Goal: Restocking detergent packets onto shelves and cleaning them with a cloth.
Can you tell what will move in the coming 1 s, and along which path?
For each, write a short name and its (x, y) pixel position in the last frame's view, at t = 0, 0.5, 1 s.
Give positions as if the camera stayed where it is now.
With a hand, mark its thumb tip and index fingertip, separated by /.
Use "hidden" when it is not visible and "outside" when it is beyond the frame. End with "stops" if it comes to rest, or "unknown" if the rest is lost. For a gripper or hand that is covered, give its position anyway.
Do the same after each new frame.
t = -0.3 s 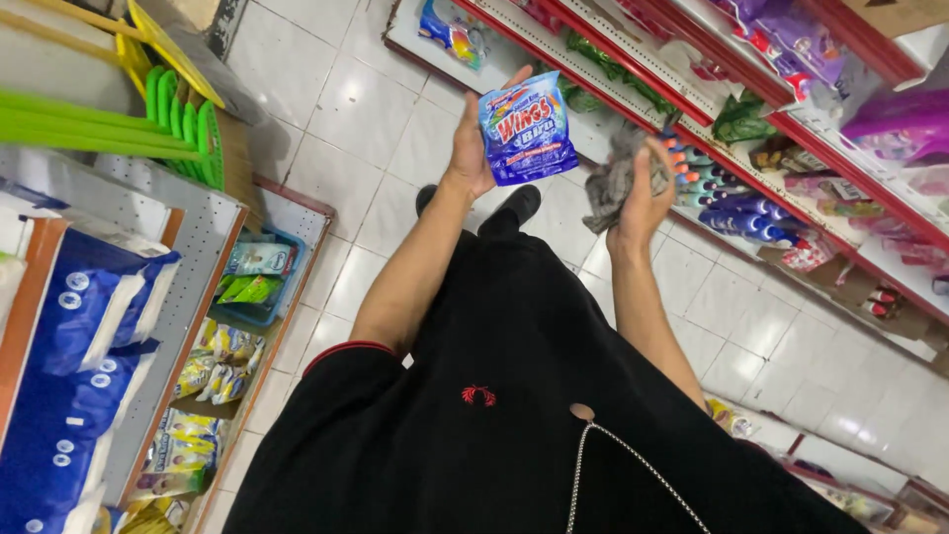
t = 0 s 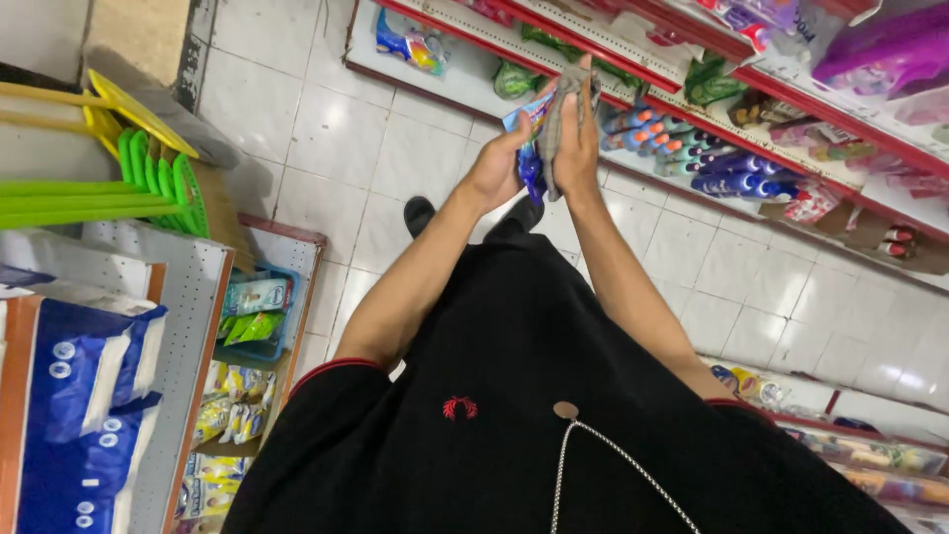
blue Wings detergent packet: (529, 148) (586, 41) (583, 113)
gray cleaning cloth: (558, 126) (565, 76) (579, 50)
left hand: (532, 107)/(562, 89) (584, 20)/outside (549, 63)/(580, 49)
right hand: (569, 99)/(574, 70) (615, 24)/outside (592, 27)/outside

